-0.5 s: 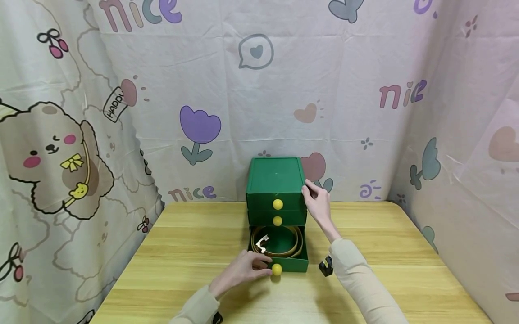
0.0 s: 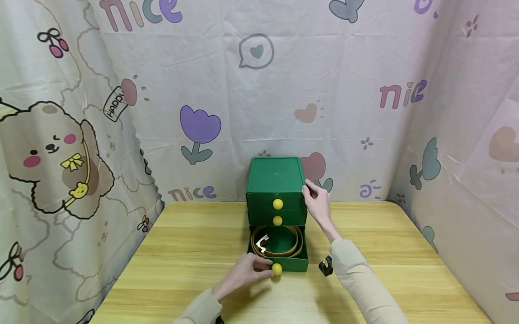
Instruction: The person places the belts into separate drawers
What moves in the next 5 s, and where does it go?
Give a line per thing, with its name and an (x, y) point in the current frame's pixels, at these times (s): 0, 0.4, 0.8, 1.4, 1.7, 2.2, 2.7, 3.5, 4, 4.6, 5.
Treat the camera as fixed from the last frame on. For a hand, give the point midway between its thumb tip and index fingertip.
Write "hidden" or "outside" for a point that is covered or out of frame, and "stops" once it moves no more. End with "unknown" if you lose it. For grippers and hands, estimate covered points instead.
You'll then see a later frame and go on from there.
green drawer with yellow knob: (281, 262) (280, 262) (280, 261) (283, 257) (283, 255) (283, 250) (282, 245) (282, 240) (281, 237) stops
left hand: (269, 272) (274, 274) (276, 273) (277, 269) (278, 266) (277, 260) (276, 255) (275, 248) (275, 244) stops

